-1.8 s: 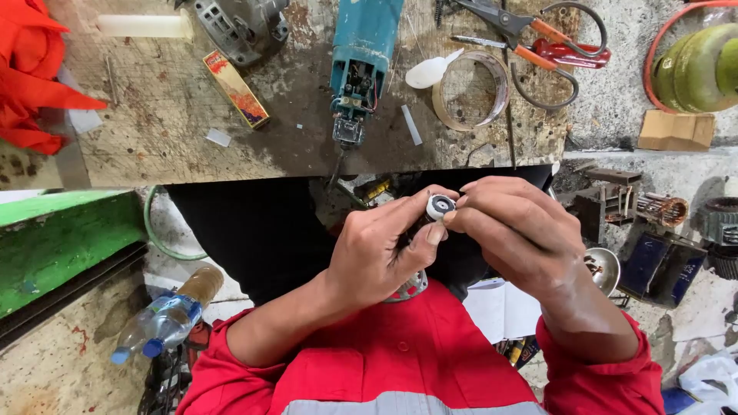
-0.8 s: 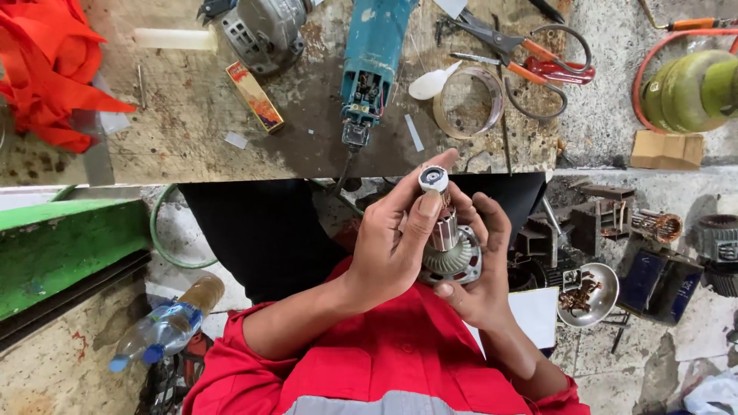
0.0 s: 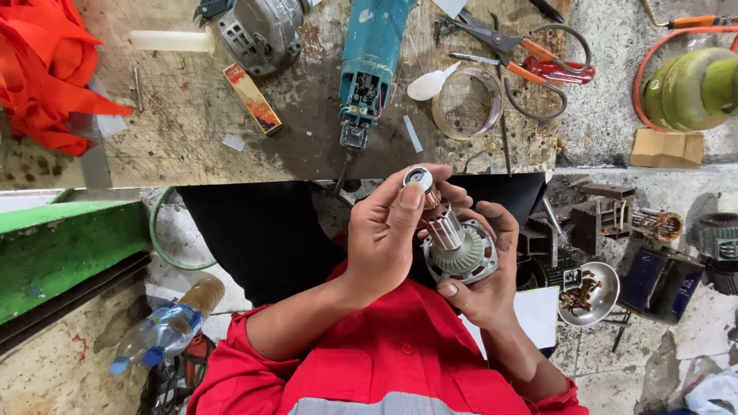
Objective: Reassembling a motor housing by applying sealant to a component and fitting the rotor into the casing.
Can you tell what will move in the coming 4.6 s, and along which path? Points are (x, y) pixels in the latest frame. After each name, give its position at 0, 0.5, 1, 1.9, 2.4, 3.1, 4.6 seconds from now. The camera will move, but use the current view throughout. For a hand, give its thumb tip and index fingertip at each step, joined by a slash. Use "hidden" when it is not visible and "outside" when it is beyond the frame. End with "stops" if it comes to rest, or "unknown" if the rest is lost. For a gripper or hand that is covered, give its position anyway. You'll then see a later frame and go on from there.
rotor with fan and metal end plate: (446, 229) (492, 228) (560, 225) (564, 285) (545, 278) (518, 269) (655, 246)
teal motor housing: (369, 62) (369, 62) (380, 25) (384, 75) (384, 75) (384, 75) (383, 345)
left hand: (417, 189)/(448, 173) (422, 194)/(419, 148) (407, 42)/outside (492, 291)/(505, 267) (465, 284)/(471, 273) (438, 266)/(448, 248) (393, 287)/(383, 254)
right hand: (446, 288)/(481, 210) (500, 288)/(522, 210) (550, 287)/(617, 231) (529, 325)/(627, 281) (524, 324)/(599, 266) (510, 328)/(570, 251) (692, 348)/(718, 216)

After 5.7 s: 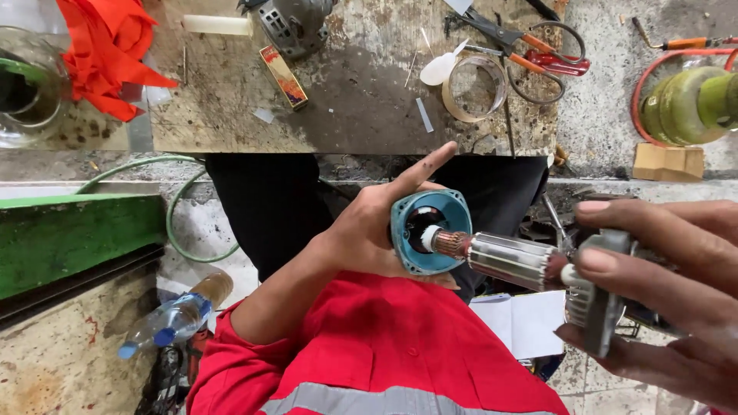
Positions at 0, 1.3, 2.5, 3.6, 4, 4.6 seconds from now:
rotor with fan and metal end plate: (513, 262) (471, 245) (462, 255) (481, 110) (471, 117) (443, 91)
teal motor housing: (430, 232) (429, 229) (425, 239) (454, 217) (448, 222) (445, 203)
left hand: (446, 283)/(445, 147) (456, 270)/(465, 157) (449, 306)/(477, 160) (484, 154)/(471, 63) (472, 128)/(458, 53) (466, 110)/(440, 57)
right hand: (569, 336)/(590, 256) (489, 292)/(448, 223) (482, 293)/(430, 219) (494, 180)/(476, 82) (462, 191)/(444, 99) (488, 160)/(488, 74)

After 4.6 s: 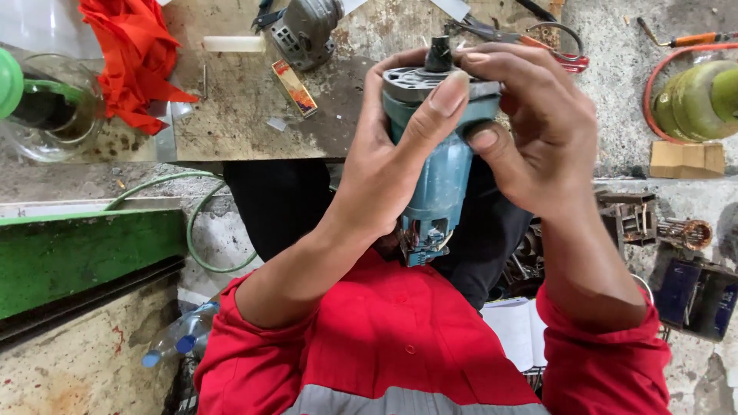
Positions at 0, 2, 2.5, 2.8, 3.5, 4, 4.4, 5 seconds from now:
rotor with fan and metal end plate: (432, 83) (410, 202) (406, 177) (408, 181) (394, 169) (304, 51) (325, 46) (262, 93)
teal motor housing: (436, 179) (402, 208) (395, 187) (390, 189) (380, 182) (351, 139) (359, 139) (325, 162)
hammer: hidden outside (576, 81) (494, 179) (516, 103) outside outside outside
left hand: (452, 96)/(430, 55) (444, 261)/(394, 154) (442, 224)/(393, 135) (446, 214)/(407, 142) (425, 196)/(386, 132) (306, 61)/(316, 28) (349, 70)/(329, 28) (206, 119)/(331, 48)
right hand: (475, 140)/(473, 65) outside (575, 100)/(580, 121) (513, 204)/(516, 198) (512, 109)/(490, 125) outside (510, 4)/outside (483, 116)/(474, 73)

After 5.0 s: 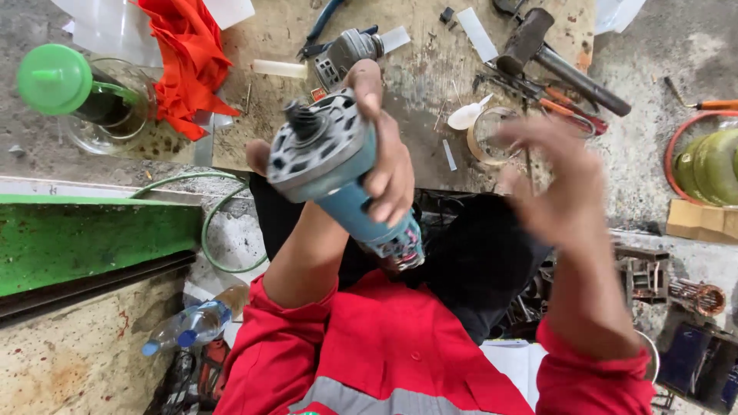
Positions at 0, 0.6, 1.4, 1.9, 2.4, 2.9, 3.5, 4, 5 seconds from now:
rotor with fan and metal end plate: (314, 138) (292, 166) (329, 167) (465, 241) (464, 282) (448, 232) (387, 174) (370, 171) (434, 133)
teal motor housing: (357, 202) (359, 248) (372, 229) (434, 240) (437, 275) (425, 238) (396, 219) (382, 221) (431, 184)
orange-handled scissors: (542, 98) (542, 98) (542, 98) (542, 98) (542, 98) (542, 98) (542, 98) (533, 97) (509, 94)
left hand: (263, 153)/(378, 108) (296, 161)/(338, 181) (297, 178)/(393, 183) (448, 306)/(476, 168) (454, 323)/(476, 260) (452, 277)/(462, 214) (428, 209)/(389, 152) (408, 202)/(374, 151) (456, 184)/(447, 122)
right hand: (503, 170)/(499, 129) (377, 318)/(410, 245) (423, 291)/(441, 225) (468, 303)/(448, 203) (464, 323)/(445, 249) (535, 192)/(519, 145) (541, 132)/(549, 133) (547, 132)/(547, 97) (425, 238)/(419, 237)

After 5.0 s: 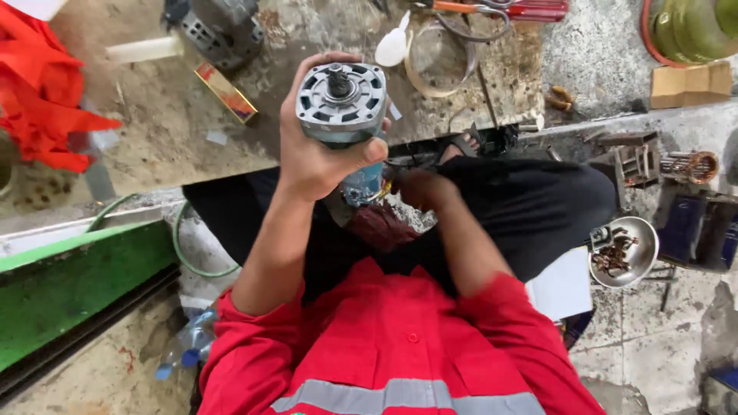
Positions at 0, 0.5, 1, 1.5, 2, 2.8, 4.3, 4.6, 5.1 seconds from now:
rotor with fan and metal end plate: (340, 95) (316, 80) (324, 83) (278, 113) (224, 125) (263, 132) (287, 85) (296, 82) (308, 85)
teal motor housing: (357, 161) (337, 147) (343, 155) (309, 186) (268, 197) (289, 202) (321, 158) (326, 161) (312, 136)
yellow-handled screwdriver: hidden hidden (440, 211) (475, 207) (420, 146) (473, 131) (441, 129) (461, 143) (489, 153)
left hand: (385, 154)/(355, 72) (362, 134)/(328, 55) (360, 131)/(342, 61) (255, 156)/(324, 85) (184, 114)/(293, 68) (292, 98)/(320, 59) (346, 130)/(296, 54) (353, 128)/(296, 57) (360, 118)/(280, 53)
right hand: (401, 190)/(395, 189) (359, 159)/(361, 158) (438, 222)/(440, 217) (486, 222)/(466, 166) (467, 170)/(423, 133) (495, 154)/(434, 121) (484, 157)/(448, 122) (484, 158)/(441, 132) (551, 167)/(453, 134)

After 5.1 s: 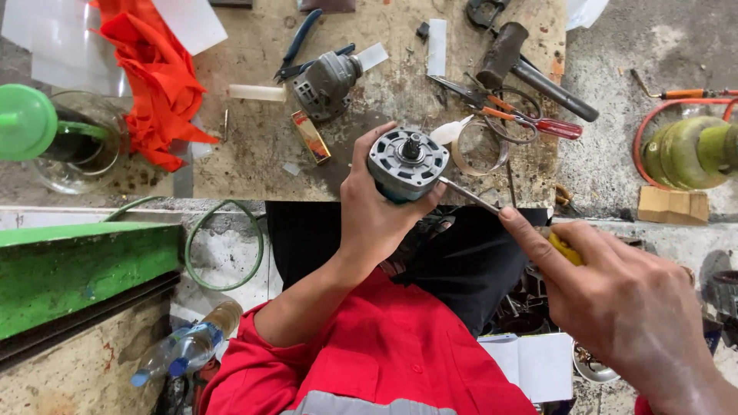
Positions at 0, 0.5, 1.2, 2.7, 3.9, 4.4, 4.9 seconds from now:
rotor with fan and metal end plate: (409, 156) (399, 154) (444, 199) (558, 220) (498, 229) (469, 254) (459, 260)
teal motor housing: (398, 190) (395, 187) (416, 212) (391, 200) (396, 110) stops
yellow-handled screwdriver: (536, 233) (543, 181) (551, 127) stops
left hand: (442, 186)/(396, 130) (433, 183)/(392, 129) (460, 236)/(440, 155) (437, 234)/(383, 134) (448, 221)/(448, 193) (415, 264)/(429, 228) (400, 273)/(409, 251)
right hand: (575, 252)/(508, 213) (540, 229)/(522, 191) (461, 252)/(445, 157) (603, 254)/(582, 187) (538, 272)/(529, 207) (520, 299)/(495, 221) (509, 285)/(484, 225)

